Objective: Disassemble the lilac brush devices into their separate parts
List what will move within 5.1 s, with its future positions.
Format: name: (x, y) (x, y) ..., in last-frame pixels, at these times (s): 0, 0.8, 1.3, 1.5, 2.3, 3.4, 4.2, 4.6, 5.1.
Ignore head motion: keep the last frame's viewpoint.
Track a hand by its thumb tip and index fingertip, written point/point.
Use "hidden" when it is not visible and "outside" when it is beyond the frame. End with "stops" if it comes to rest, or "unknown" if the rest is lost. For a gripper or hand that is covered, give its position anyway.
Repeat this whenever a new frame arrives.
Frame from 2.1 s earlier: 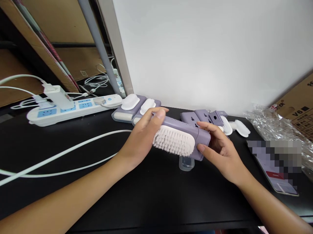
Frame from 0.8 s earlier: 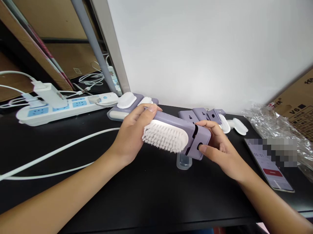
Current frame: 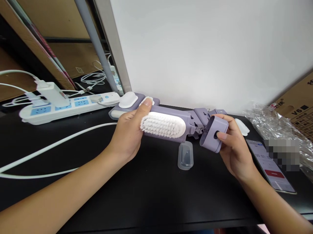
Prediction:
lilac brush housing: (166, 117) (165, 118) (167, 124) (171, 124) (170, 123) (168, 122) (170, 123) (169, 123) (165, 121)
white bristle brush head: (163, 125) (161, 121) (163, 125) (169, 132) (168, 130) (167, 125) (168, 128) (168, 128) (163, 120)
lilac end cap: (214, 134) (211, 130) (200, 137) (202, 136) (203, 133) (202, 130) (201, 131) (204, 131) (209, 128)
left hand: (151, 98)/(153, 118) (152, 97)/(154, 117) (155, 97)/(154, 118) (159, 102)/(158, 121) (155, 100)/(156, 124) (152, 100)/(149, 118) (154, 103)/(150, 123) (152, 100)/(152, 124) (145, 96)/(141, 109)
right hand: (214, 132)/(215, 118) (212, 126)/(209, 115) (197, 137)/(195, 121) (197, 135)/(196, 119) (201, 132)/(200, 117) (203, 128)/(203, 116) (200, 131)/(201, 117) (204, 128)/(204, 115) (210, 126)/(211, 113)

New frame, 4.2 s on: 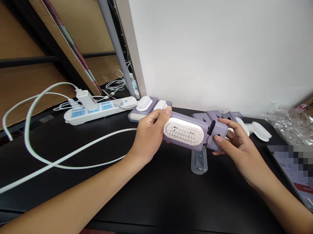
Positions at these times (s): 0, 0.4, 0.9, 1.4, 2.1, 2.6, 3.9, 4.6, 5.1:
lilac brush housing: (185, 126) (185, 126) (180, 124) (171, 123) (178, 132) (179, 134) (217, 130) (184, 174) (171, 164)
white bristle brush head: (183, 131) (183, 131) (178, 123) (167, 114) (175, 121) (177, 122) (215, 112) (177, 156) (170, 150)
lilac end cap: (217, 135) (220, 135) (225, 132) (240, 126) (225, 114) (218, 118) hidden (218, 117) (218, 117)
metal coil spring: hidden hidden (208, 132) (194, 129) (206, 138) (206, 141) (179, 127) (151, 86) (173, 110)
small lilac slotted plate: hidden hidden hidden hidden hidden hidden (171, 127) (135, 103) (154, 113)
left hand: (171, 107)/(167, 126) (168, 105)/(168, 127) (162, 100)/(159, 113) (152, 98)/(156, 105) (164, 108)/(168, 114) (165, 110)/(170, 116) (172, 116)/(175, 123) (128, 98)/(137, 100) (148, 104)/(156, 106)
right hand: (215, 135)/(216, 120) (220, 133)/(220, 119) (227, 131)/(227, 116) (243, 121)/(241, 107) (223, 117)/(225, 107) (221, 114)/(219, 110) (223, 138)/(237, 107) (191, 182)/(198, 144) (182, 175)/(182, 136)

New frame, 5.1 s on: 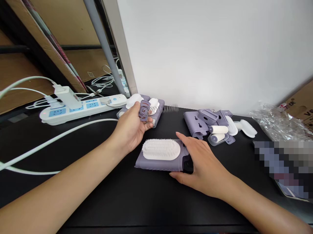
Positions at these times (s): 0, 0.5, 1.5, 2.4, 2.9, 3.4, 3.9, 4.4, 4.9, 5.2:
lilac brush housing: (161, 162) (166, 167) (166, 167) (166, 167) (166, 167) (166, 167) (166, 167) (166, 167) (166, 167) (169, 157)
white bristle brush head: (161, 149) (167, 154) (167, 154) (167, 154) (167, 154) (167, 154) (167, 154) (167, 154) (167, 154) (175, 143)
metal coil spring: (165, 109) (174, 121) (190, 127) (201, 113) hidden hidden hidden hidden hidden hidden
small lilac slotted plate: (144, 111) (150, 109) (160, 119) (159, 122) (172, 128) (172, 134) (176, 124) (180, 118) stops
left hand: (139, 102)/(146, 104) (144, 98)/(156, 106) (163, 104)/(169, 116) (165, 106)/(166, 116) (177, 120)/(174, 117) (178, 124)/(177, 129) (172, 116)/(175, 128) (183, 139)/(186, 135) (181, 122)/(183, 127) (161, 99)/(166, 109)
right hand: (173, 173)/(173, 134) (185, 152)/(187, 127) (204, 134)/(203, 131) (213, 122)/(212, 120) (206, 130)/(204, 123) (197, 137)/(191, 135) (201, 134)/(194, 129) (197, 170)/(185, 141) (175, 188)/(176, 137) (178, 168)/(180, 134)

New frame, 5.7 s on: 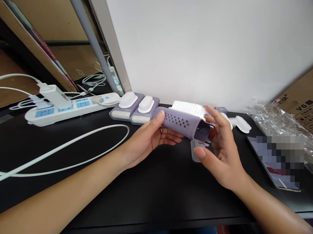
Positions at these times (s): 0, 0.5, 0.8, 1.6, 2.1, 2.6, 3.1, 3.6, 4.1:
lilac brush housing: (183, 124) (180, 128) (176, 129) (189, 164) (159, 131) (174, 137) (169, 138) (174, 140) (180, 144)
white bristle brush head: (189, 109) (184, 112) (193, 128) (208, 145) (186, 133) (191, 150) (193, 148) (218, 117) (191, 130)
left hand: (164, 111)/(178, 127) (162, 107)/(179, 117) (187, 151)/(173, 136) (198, 174)/(188, 123) (184, 169)/(170, 101) (181, 172)/(180, 110) (175, 161)/(175, 107) (171, 118)/(175, 128) (165, 126)/(166, 119)
right hand: (189, 152)/(203, 109) (188, 150)/(197, 116) (195, 139)/(199, 111) unknown

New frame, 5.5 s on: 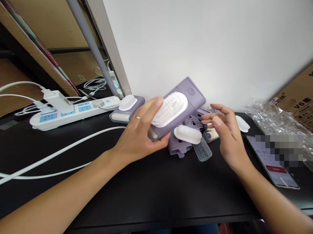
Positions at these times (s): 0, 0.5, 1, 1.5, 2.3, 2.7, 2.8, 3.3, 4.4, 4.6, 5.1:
lilac brush device with white bristles: (172, 110) (186, 113) (174, 154) (178, 142) (160, 120) (171, 133) (173, 135) (177, 152) (174, 148) (172, 143) (156, 125)
clear plastic roller cover: (152, 133) (151, 97) (189, 122) (197, 139) (206, 120) (204, 131) (205, 137) hidden hidden hidden hidden
white ribbed roller: hidden (152, 93) (188, 118) (196, 137) (175, 108) (188, 127) (190, 131) (198, 145) (196, 143) (196, 134) (222, 109)
lilac end cap: (193, 93) (222, 127) (150, 184) hidden hidden hidden hidden hidden hidden hidden (140, 151)
left hand: (168, 133)/(165, 101) (165, 119)/(154, 95) (170, 134)/(190, 126) (187, 166)/(185, 116) (172, 136)/(163, 93) (177, 149)/(181, 108) (178, 154)/(183, 110) (188, 172)/(189, 127) (183, 165)/(185, 127) (183, 157)/(187, 122) (166, 117)/(166, 99)
right hand: (211, 119)/(209, 106) (212, 129)/(207, 107) (171, 184)/(178, 163) (187, 167)/(192, 115) (199, 127)/(206, 108) (202, 131)/(201, 110) (199, 143)/(199, 111) (196, 167)/(183, 130) (195, 154)/(187, 134) (198, 150)/(192, 128) (218, 113)/(222, 104)

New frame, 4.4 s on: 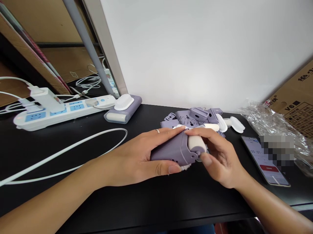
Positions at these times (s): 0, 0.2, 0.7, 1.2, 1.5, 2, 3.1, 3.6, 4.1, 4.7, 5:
lilac brush device with white bristles: (172, 150) (170, 144) (154, 126) (157, 127) (156, 127) (147, 123) (158, 135) (155, 138) (155, 137) (146, 126) (129, 110)
white ribbed roller: (197, 144) (197, 135) (220, 111) (203, 121) stops
lilac end cap: hidden hidden (138, 153) (141, 155) (140, 155) (140, 153) (171, 169) (170, 173) (170, 171) (169, 167) (166, 165)
left hand: (182, 166)/(183, 128) (182, 159)/(185, 123) (165, 118)/(164, 100) (167, 117)/(163, 98) (166, 113)/(163, 98) (143, 93)/(159, 99) (151, 110)/(156, 103) (146, 109)/(151, 106) (143, 105)/(160, 105) (135, 96)/(154, 103) (119, 84)/(132, 89)
right hand: (194, 155)/(186, 135) (197, 151)/(191, 129) (215, 114)/(219, 106) (201, 121)/(201, 117) (205, 117)/(203, 115) (207, 115)/(204, 115) (169, 167)/(164, 160) (168, 169)/(161, 163) (167, 170)/(160, 158) (167, 167)/(163, 165) (163, 177)/(164, 163)

